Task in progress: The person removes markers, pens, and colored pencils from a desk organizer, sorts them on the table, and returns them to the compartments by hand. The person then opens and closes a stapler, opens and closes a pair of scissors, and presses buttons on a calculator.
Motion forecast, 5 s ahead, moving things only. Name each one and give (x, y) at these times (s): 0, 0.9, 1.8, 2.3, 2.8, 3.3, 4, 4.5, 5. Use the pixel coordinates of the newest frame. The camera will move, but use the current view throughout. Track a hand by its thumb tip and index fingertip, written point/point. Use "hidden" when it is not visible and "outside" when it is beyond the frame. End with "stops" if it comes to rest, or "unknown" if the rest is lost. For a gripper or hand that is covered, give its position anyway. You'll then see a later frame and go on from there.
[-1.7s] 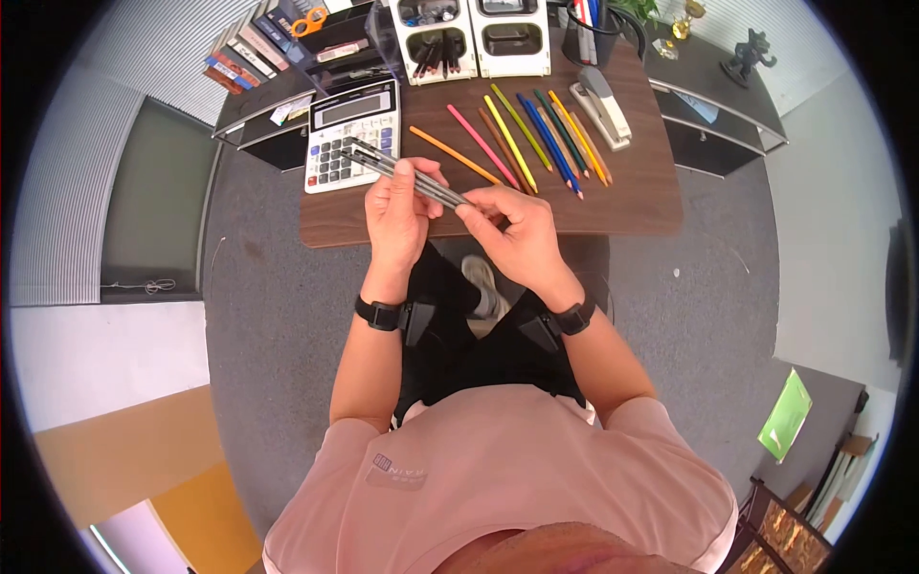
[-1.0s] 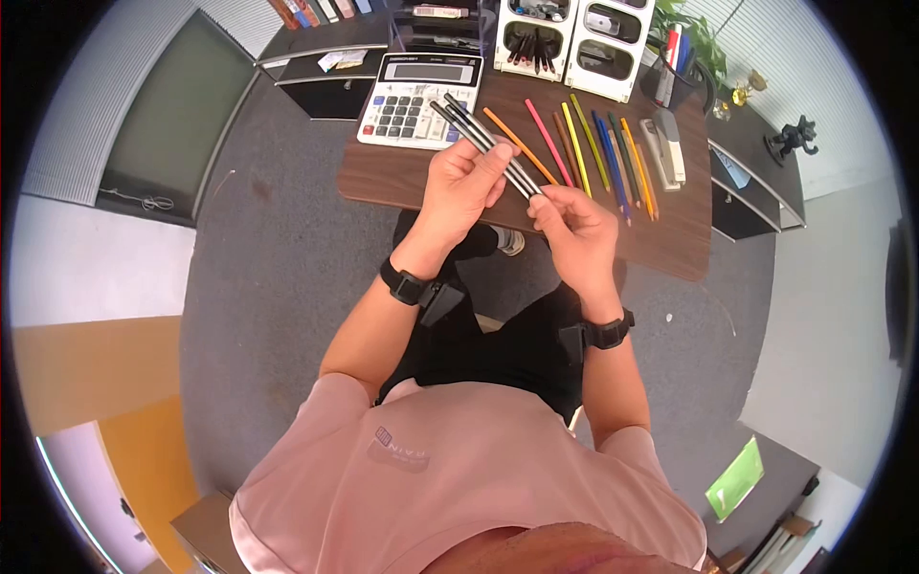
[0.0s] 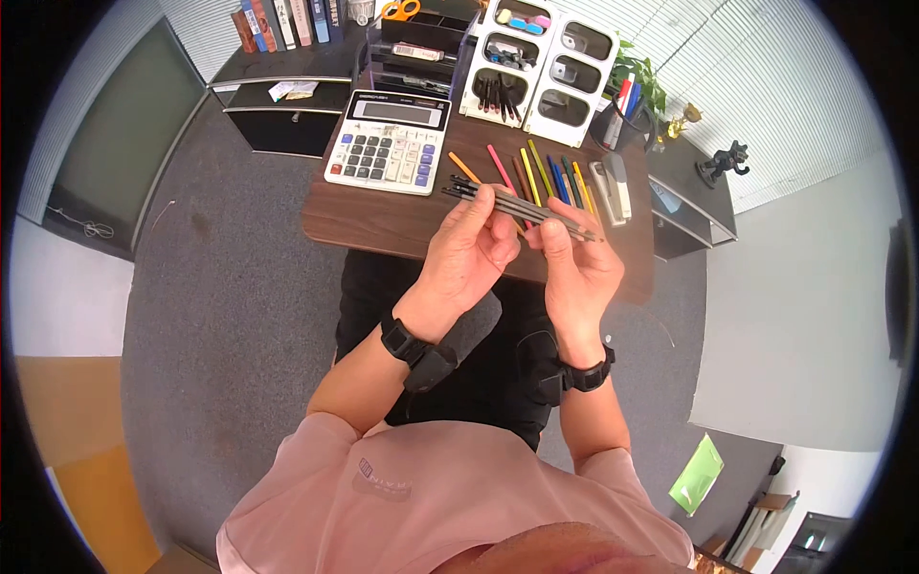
bunch of gray pencils: (520, 210) (507, 92) stops
orange colored pencil: (468, 172) (468, 172) (468, 172) (468, 172) (468, 172) (495, 194) stops
pink colored pencil: (505, 177) (505, 177) (505, 177) (505, 177) (505, 177) (517, 196) stops
brown colored pencil: (521, 184) (521, 184) (521, 184) (521, 184) (523, 211) (524, 214) stops
bunch of yellow, green and blue pencils: (557, 182) (557, 182) (557, 182) (567, 204) (537, 203) stops
left hand: (478, 186)/(508, 196) (474, 224)/(472, 215) (480, 227)/(477, 219) (479, 225)/(475, 215) (497, 235)/(497, 200) (526, 256)/(529, 207) (511, 259)/(516, 215) (507, 245)/(506, 213) (499, 241)/(512, 207)
right hand: (541, 226)/(547, 203) (509, 103)/(509, 86) (611, 208)/(614, 195) (586, 245)/(599, 231) (551, 241)/(562, 218) (543, 251)/(554, 224) (543, 249)/(555, 225) stops

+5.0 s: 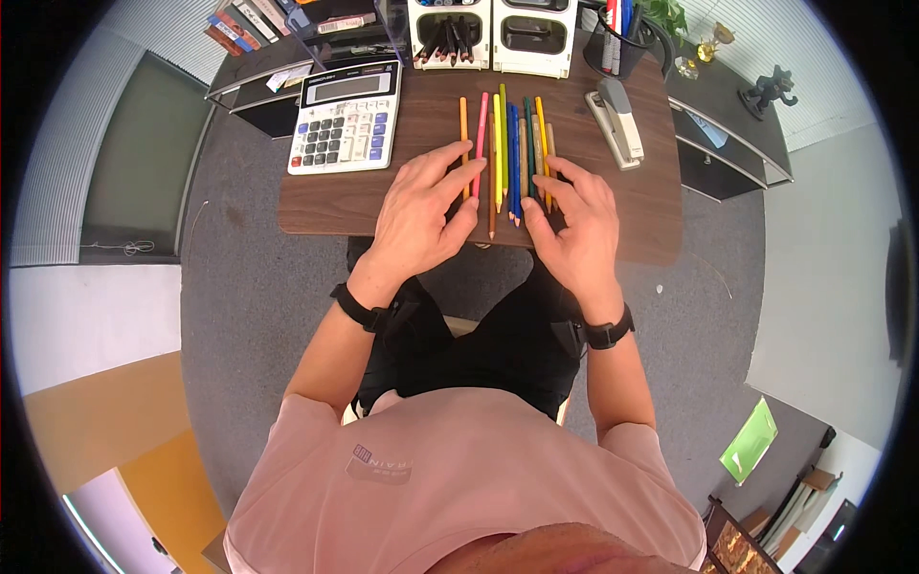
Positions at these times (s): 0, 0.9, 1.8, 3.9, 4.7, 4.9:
brown colored pencil: (491, 175) (479, 160) stops
left hand: (468, 204)/(477, 163) (487, 212)/(481, 162) (482, 200)/(474, 160) stops

